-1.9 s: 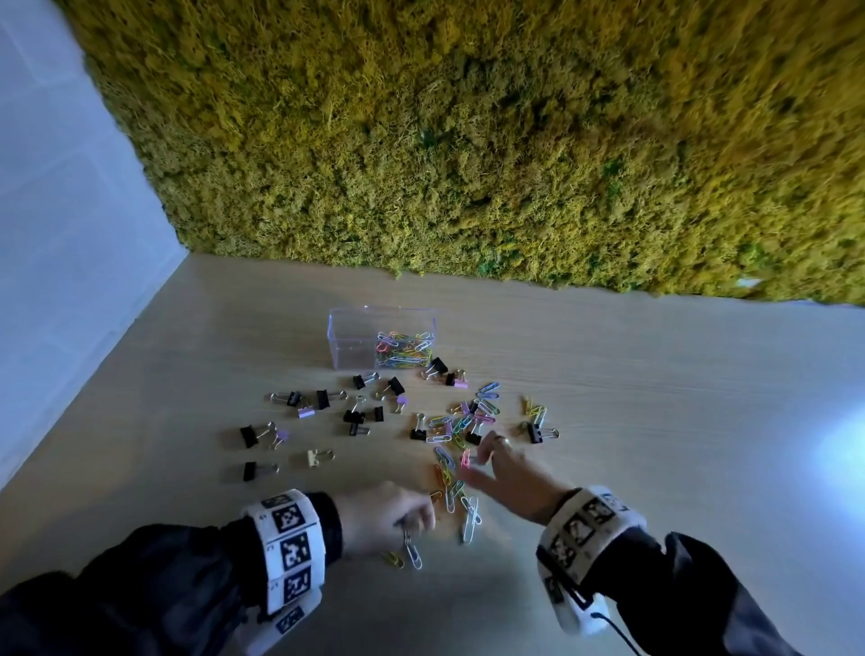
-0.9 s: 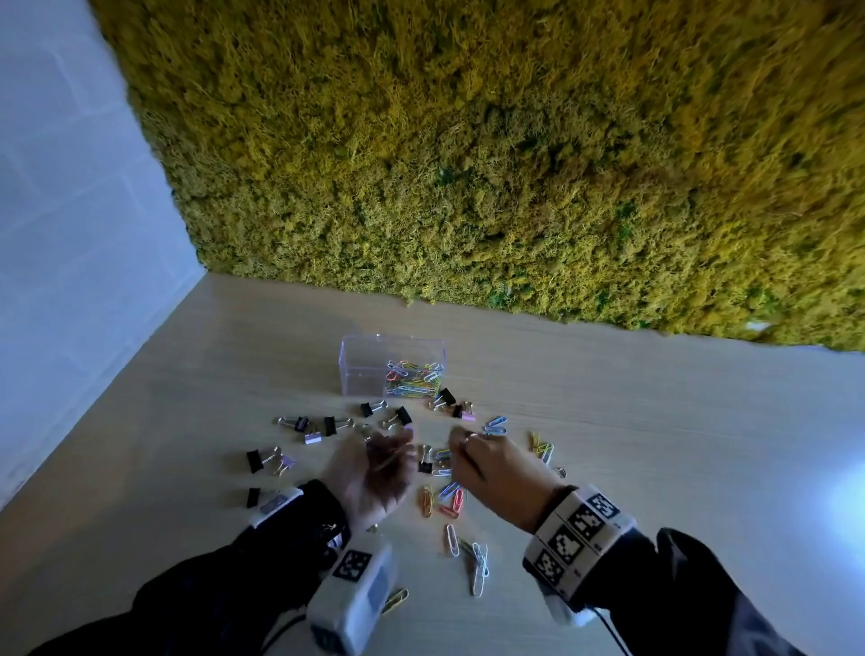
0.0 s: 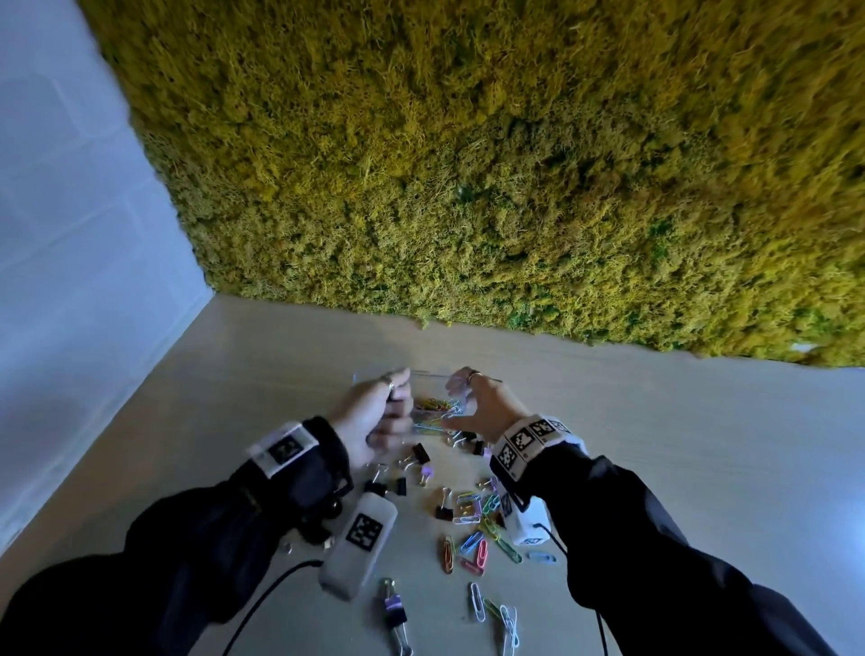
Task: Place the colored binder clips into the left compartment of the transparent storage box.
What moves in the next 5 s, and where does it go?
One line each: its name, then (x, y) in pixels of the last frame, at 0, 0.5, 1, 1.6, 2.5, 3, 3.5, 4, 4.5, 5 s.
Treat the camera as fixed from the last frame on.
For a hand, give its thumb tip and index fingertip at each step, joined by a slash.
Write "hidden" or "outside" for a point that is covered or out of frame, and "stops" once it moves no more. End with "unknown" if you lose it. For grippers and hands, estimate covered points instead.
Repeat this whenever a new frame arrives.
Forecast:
left hand: (409, 371)/(400, 394) (426, 409)/(452, 389) (426, 464)/(435, 397) (426, 448)/(426, 399) (430, 435)/(434, 403) (445, 593)/(446, 515) (437, 565)/(440, 543) (464, 559)/(480, 505) (451, 540)/(461, 524) (464, 558)/(465, 500)
right hand: (443, 423)/(450, 389) (447, 429)/(453, 400) (442, 437)/(448, 405) (441, 438)/(447, 400) (446, 429)/(451, 380) (514, 555)/(493, 529) (489, 476)/(490, 474) (506, 516)/(495, 505) (515, 511)/(518, 503) (521, 521)/(519, 495)

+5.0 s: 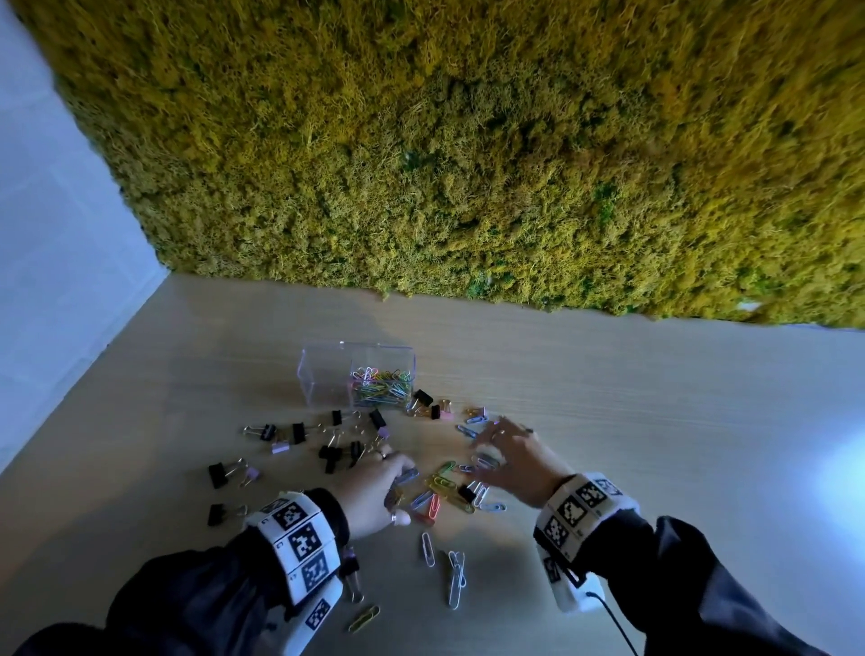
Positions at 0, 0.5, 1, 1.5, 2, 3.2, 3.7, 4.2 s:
bunch of colored paper clips: (435, 492) (439, 491) (426, 506) (432, 525) (426, 502) (390, 384) (381, 386) (381, 386)
black binder clip: hidden hidden (521, 477) (521, 477) (521, 477) (521, 477) (522, 476) (452, 436)
left hand: (415, 511)/(419, 459) (430, 496)/(446, 472) (423, 525)/(416, 484) (410, 503)/(415, 500) (396, 489)/(406, 498) (374, 361)/(391, 365) (415, 493)/(441, 469) (370, 535)/(408, 505)
right hand: (472, 475)/(472, 453) (467, 486)/(470, 467) (436, 561)/(445, 488) (443, 545)/(443, 525) (454, 500)/(444, 491) (462, 416)/(451, 407) (527, 490)/(519, 463) (451, 439)/(448, 447)

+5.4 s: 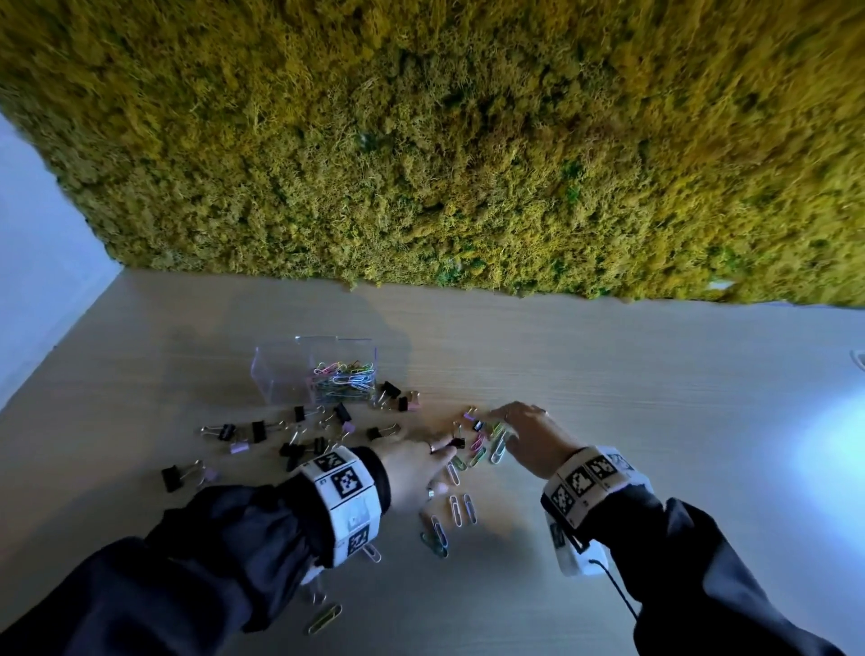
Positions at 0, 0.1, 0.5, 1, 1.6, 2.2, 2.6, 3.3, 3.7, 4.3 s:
handful of colored paper clips: (446, 511) (446, 511) (446, 511) (446, 511) (453, 505) (408, 533) (398, 534) (373, 507) (365, 471) (330, 368)
left hand: (440, 481)/(456, 441) (416, 463)/(448, 438) (425, 444)/(428, 444) (435, 452)/(446, 438) (405, 513)/(429, 463) (376, 518)/(393, 483) (354, 586)/(387, 482) (357, 499)/(361, 502) (354, 468)/(354, 465) (317, 364)/(323, 354)
right hand: (515, 435)/(489, 419) (516, 458)/(488, 449) (495, 451)/(479, 437) (498, 474)/(478, 454) (481, 496)/(449, 464) (448, 506)/(435, 499) (393, 585)/(411, 506) (387, 512)/(377, 503) (386, 466)/(387, 463) (353, 358)/(348, 336)

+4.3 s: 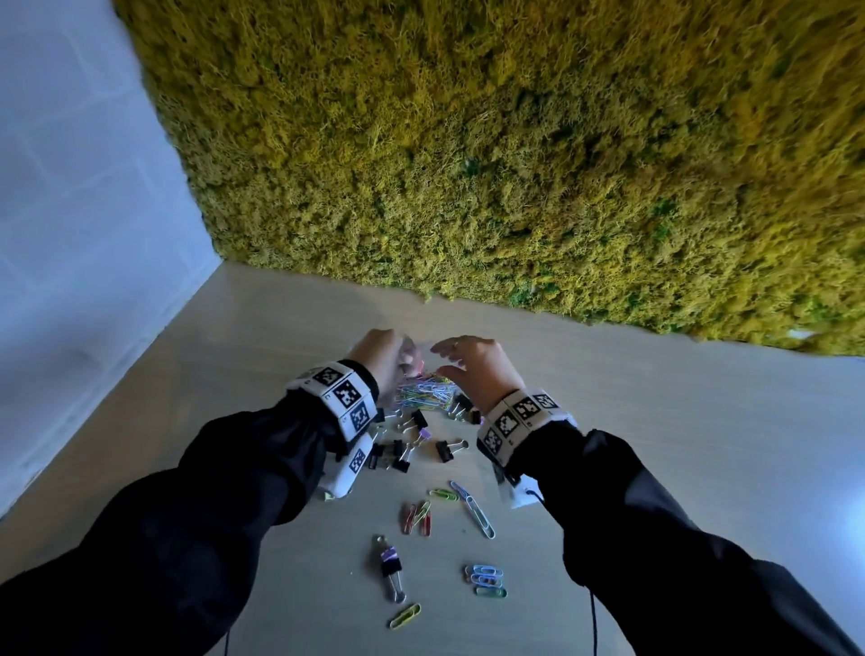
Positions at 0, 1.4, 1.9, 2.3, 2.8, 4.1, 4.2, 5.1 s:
left hand: (408, 371)/(413, 362) (438, 370)/(438, 370) (388, 395)/(395, 383) (380, 385)/(383, 376) (344, 401)/(372, 383) (371, 395)/(381, 345) (374, 399)/(382, 344) (430, 462)/(445, 460)
right hand: (441, 369)/(436, 347) (483, 522)/(475, 511) (453, 373)/(454, 381) (439, 465)/(461, 457) (452, 490)/(444, 486) (495, 450)/(497, 448) (494, 454)/(496, 454) (541, 454)/(531, 467)

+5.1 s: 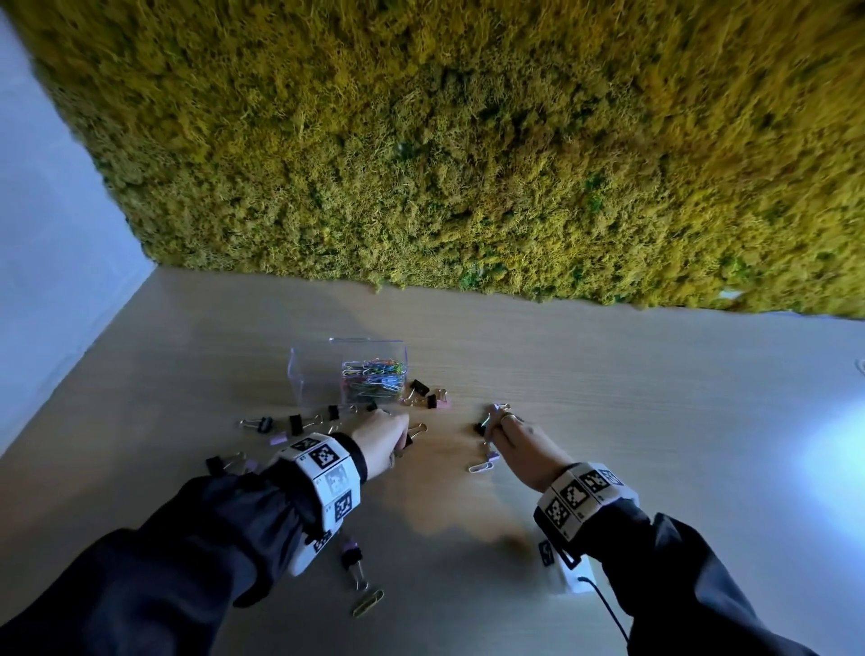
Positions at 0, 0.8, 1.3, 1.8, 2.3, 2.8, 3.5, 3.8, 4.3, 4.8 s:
pile of black and colored binder clips: (311, 425) (311, 425) (311, 425) (311, 425) (311, 425) (311, 425) (311, 425) (328, 448) (350, 447) (350, 447)
left hand: (386, 449)/(401, 445) (326, 362)/(325, 366) (330, 344)/(324, 318) (312, 394)/(320, 340) (311, 393)/(324, 340) (294, 400)/(291, 331) (254, 441)/(229, 395) (318, 463)/(289, 412) (315, 388)/(313, 330) (334, 384)/(343, 330)
right hand: (495, 429)/(486, 442) (459, 445)/(469, 450) (373, 346)/(376, 344) (371, 396)/(371, 374) (386, 377)/(374, 358) (373, 383)/(376, 390) (366, 583)/(348, 546) (366, 616)/(373, 584) (385, 463)/(384, 457) (486, 370)/(502, 354)

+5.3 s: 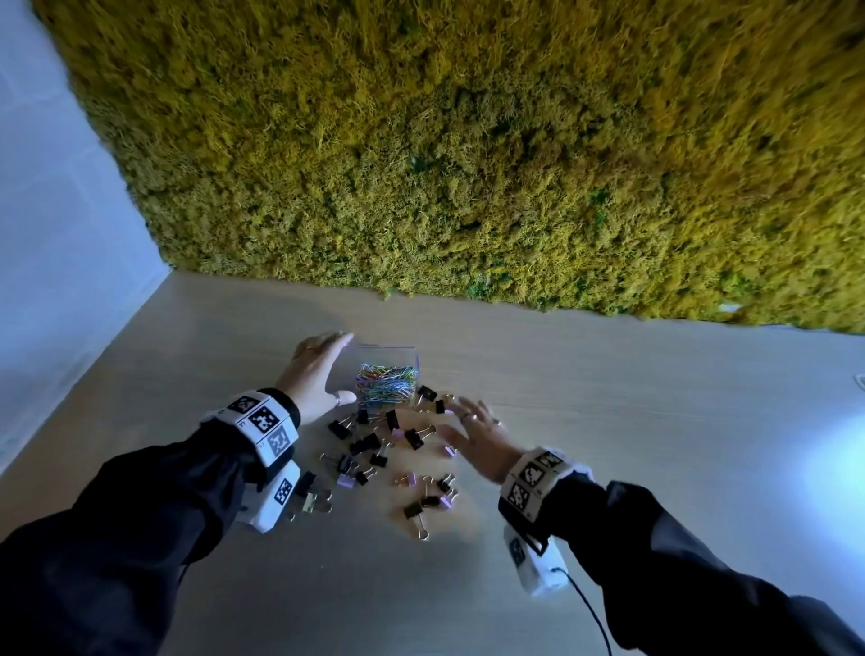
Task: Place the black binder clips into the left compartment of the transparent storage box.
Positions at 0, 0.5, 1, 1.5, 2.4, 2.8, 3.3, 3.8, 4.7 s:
transparent storage box: (365, 376) (374, 368) (374, 368) (374, 368) (370, 366) (366, 376) (340, 424) stops
pile of black and colored binder clips: (362, 449) (377, 456) (373, 501) (365, 549) stops
left hand: (352, 391)/(343, 335) (367, 430)/(334, 402) (337, 460)/(325, 421) (362, 448)/(360, 408) (330, 367)/(357, 305) (341, 388)/(349, 343) (312, 452)/(309, 400) (308, 466)/(300, 418) (308, 466)/(299, 419)
right hand: (438, 429)/(445, 400) (416, 434)/(417, 412) (460, 451)/(456, 450) (416, 448)/(404, 425) (435, 470)/(423, 462) (422, 489)/(410, 463) (395, 579)/(362, 486) (388, 514)/(384, 495) (381, 533)/(379, 503)

